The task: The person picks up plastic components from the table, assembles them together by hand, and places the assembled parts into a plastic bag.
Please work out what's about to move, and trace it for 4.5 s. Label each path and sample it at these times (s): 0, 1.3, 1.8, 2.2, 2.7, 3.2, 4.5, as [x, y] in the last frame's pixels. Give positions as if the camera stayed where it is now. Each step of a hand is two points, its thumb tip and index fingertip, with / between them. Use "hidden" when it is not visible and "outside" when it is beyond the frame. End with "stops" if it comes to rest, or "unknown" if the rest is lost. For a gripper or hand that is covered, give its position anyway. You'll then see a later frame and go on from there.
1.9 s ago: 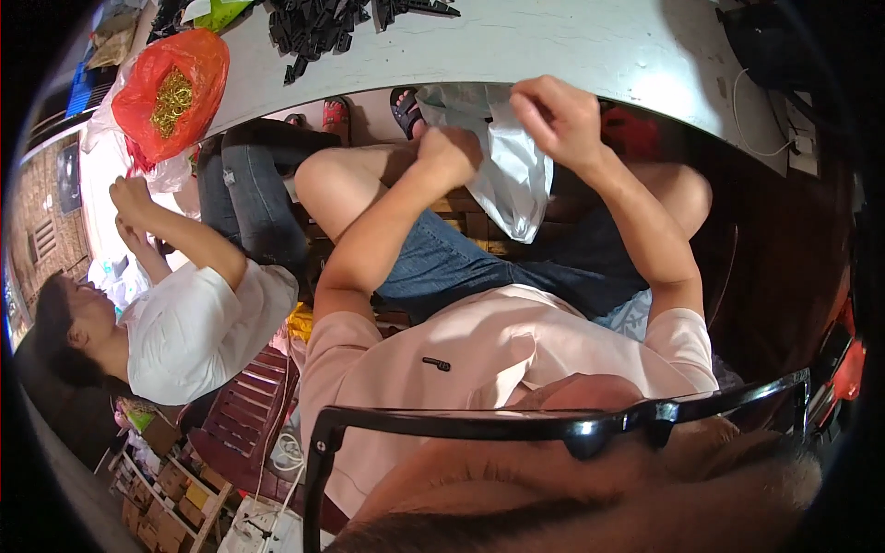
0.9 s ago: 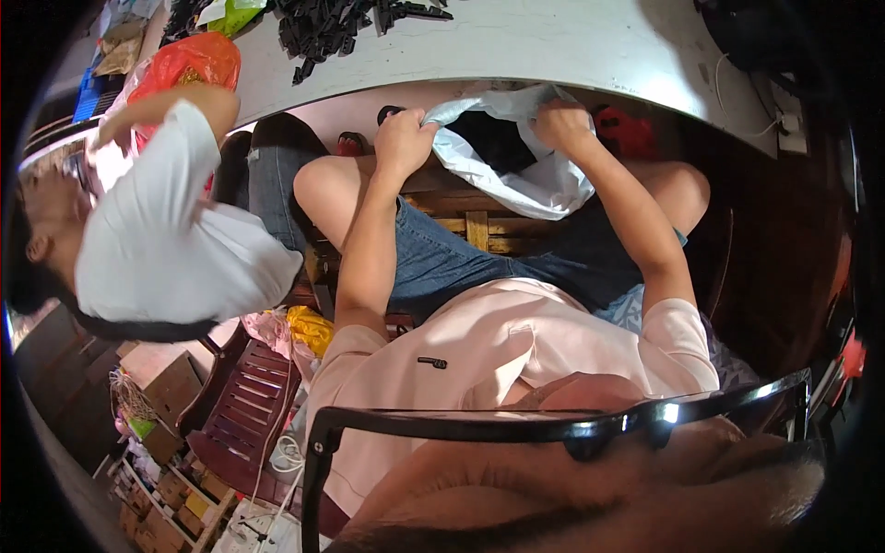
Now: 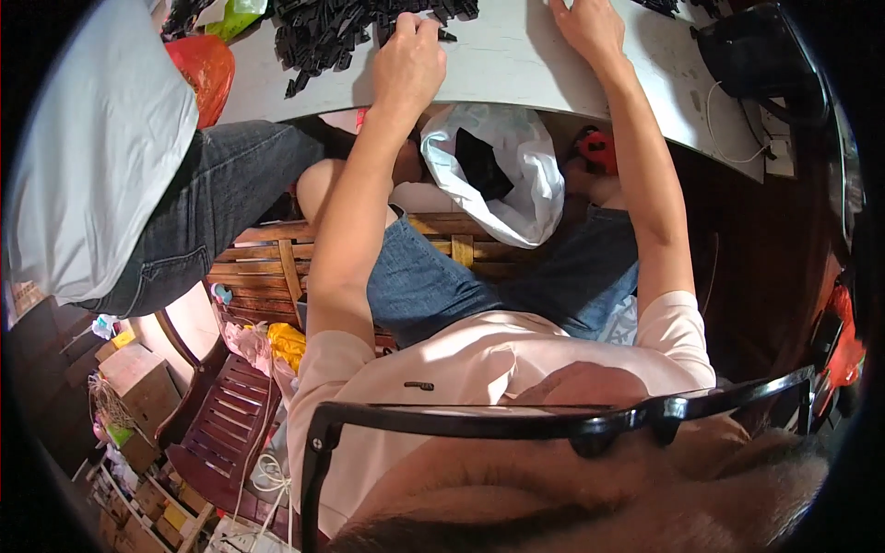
long slotted black plastic piece: [442, 36] [493, 37] [499, 42] [501, 44] [506, 46] [501, 47] hidden
long tapered black plastic piece: hidden outside [552, 12] [545, 16] [540, 22] stops
left hand: [439, 46]/[436, 32] [483, 35]/[477, 24] [493, 46]/[488, 34] [492, 49]/[491, 34] [498, 55]/[496, 40] [408, 9]/outside [473, 23]/outside
right hand: outside outside [570, 7]/outside [551, 24]/[560, 9] [535, 25]/[541, 11] [531, 25]/[541, 13] [533, 21]/[542, 4]

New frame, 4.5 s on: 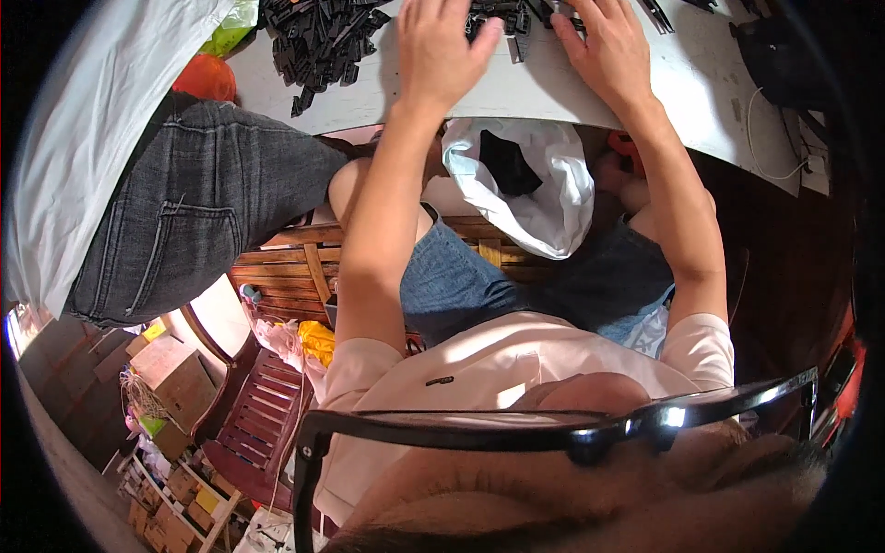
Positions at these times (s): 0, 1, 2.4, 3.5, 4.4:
left hand: [494, 18]/outside [491, 71]/[481, 36] [512, 78]/[507, 67] [506, 84]/[497, 78] [496, 80]/[492, 71]
right hand: [564, 16]/outside [559, 35]/[564, 18] [561, 45]/[562, 58] [519, 66]/[535, 62] [534, 50]/[544, 52]

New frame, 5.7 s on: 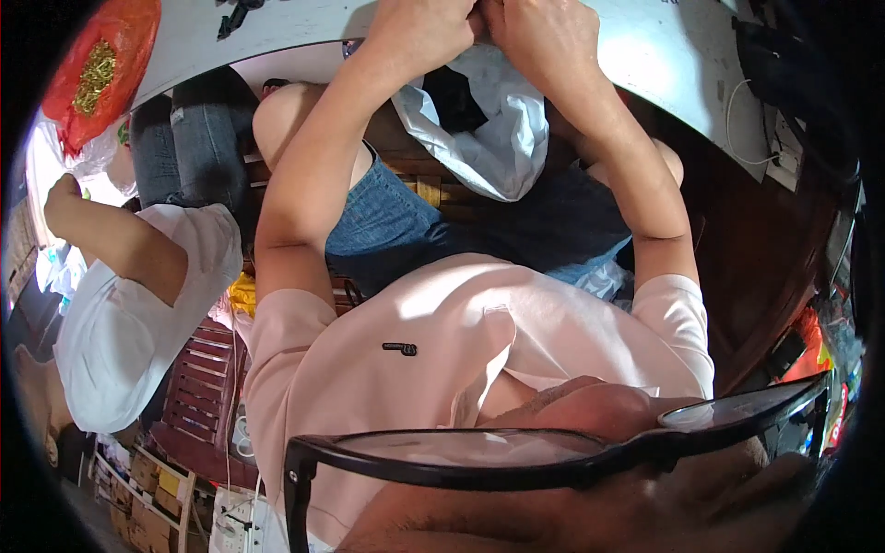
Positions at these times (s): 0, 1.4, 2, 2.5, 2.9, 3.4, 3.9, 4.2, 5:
left hand: [478, 11]/outside outside outside outside outside outside [490, 5]/outside [475, 10]/outside [486, 7]/outside
right hand: outside outside [519, 2]/outside outside outside outside outside outside outside

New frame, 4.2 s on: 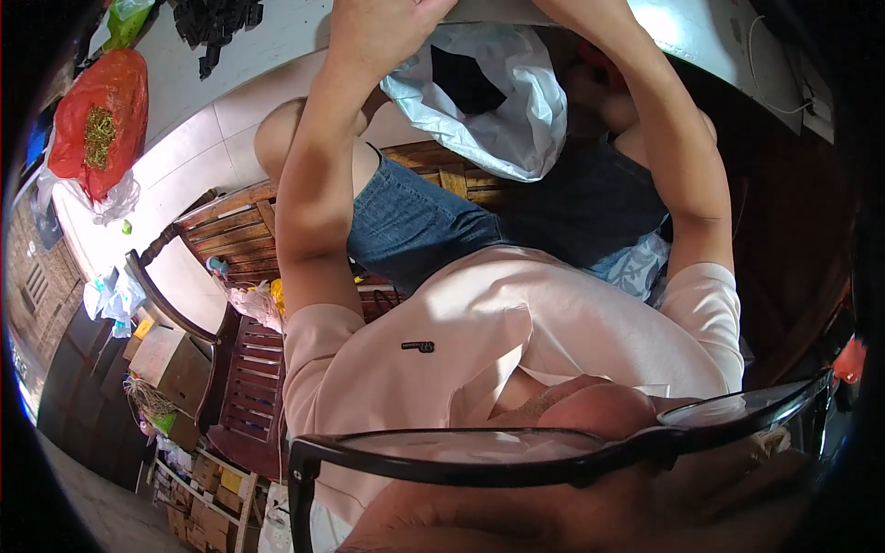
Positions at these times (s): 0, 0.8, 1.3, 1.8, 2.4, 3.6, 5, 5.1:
left hand: outside outside outside [475, 3]/outside outside outside outside outside
right hand: outside outside outside outside [471, 28]/[487, 15] outside outside outside

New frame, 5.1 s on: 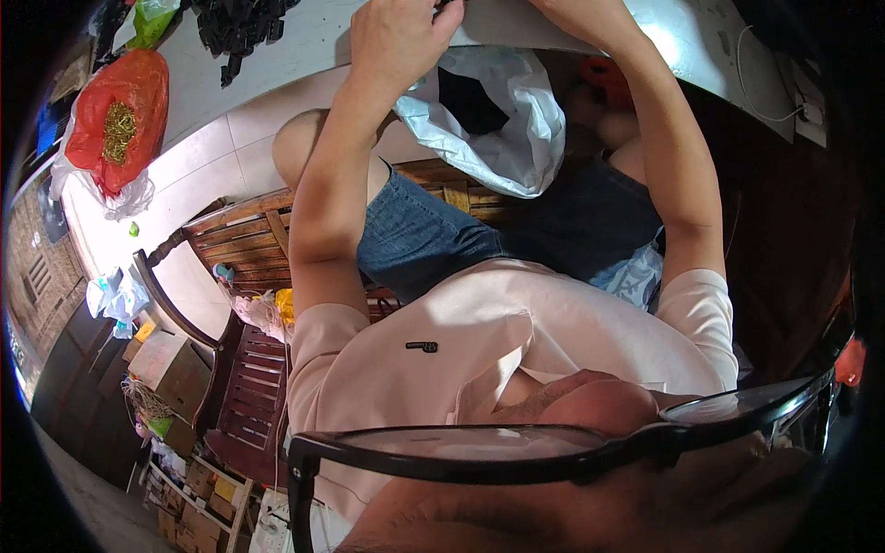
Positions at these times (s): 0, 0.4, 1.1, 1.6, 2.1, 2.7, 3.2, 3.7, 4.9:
long slotted black plastic piece: hidden hidden hidden hidden outside [470, 44] hidden hidden hidden
left hand: [457, 2]/outside [455, 4]/outside [457, 4]/outside [452, 8]/outside [433, 9]/outside [465, 21]/[453, 20] outside outside outside
right hand: outside outside outside outside outside [463, 7]/[467, 12] outside outside outside

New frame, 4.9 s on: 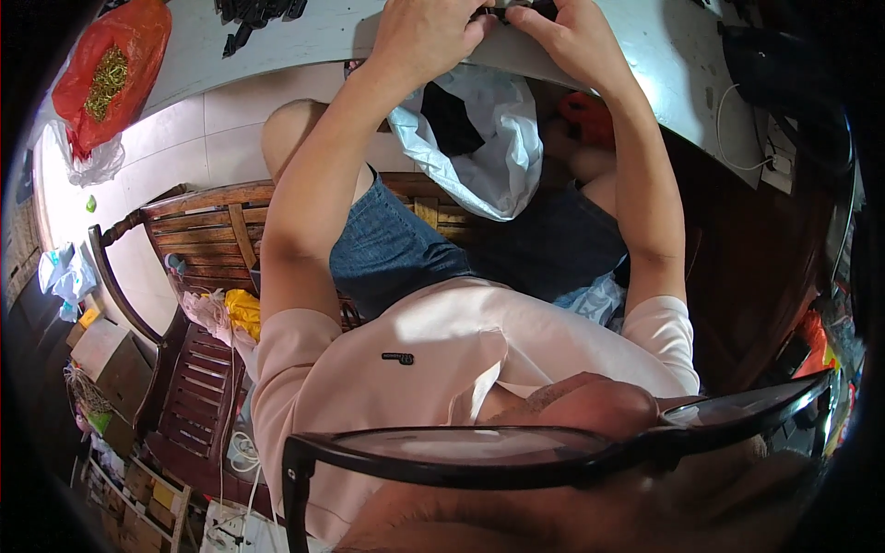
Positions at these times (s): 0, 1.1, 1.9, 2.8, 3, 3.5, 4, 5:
long black plastic piece with rails: [531, 10] [499, 5] [501, 16] hidden hidden hidden hidden hidden
small black plastic clip: hidden hidden outside outside outside [490, 7] hidden hidden
long black plastic piece: hidden hidden outside outside outside [590, 16] hidden hidden
left hand: [485, 16]/[477, 7] [485, 12]/[476, 5] [495, 38]/[493, 28] outside outside [495, 8]/outside [497, 10]/outside [501, 17]/[497, 6]
right hand: outside/[522, 4] outside [514, 11]/[509, 20] outside outside outside outside/[555, 12] outside/[542, 11]

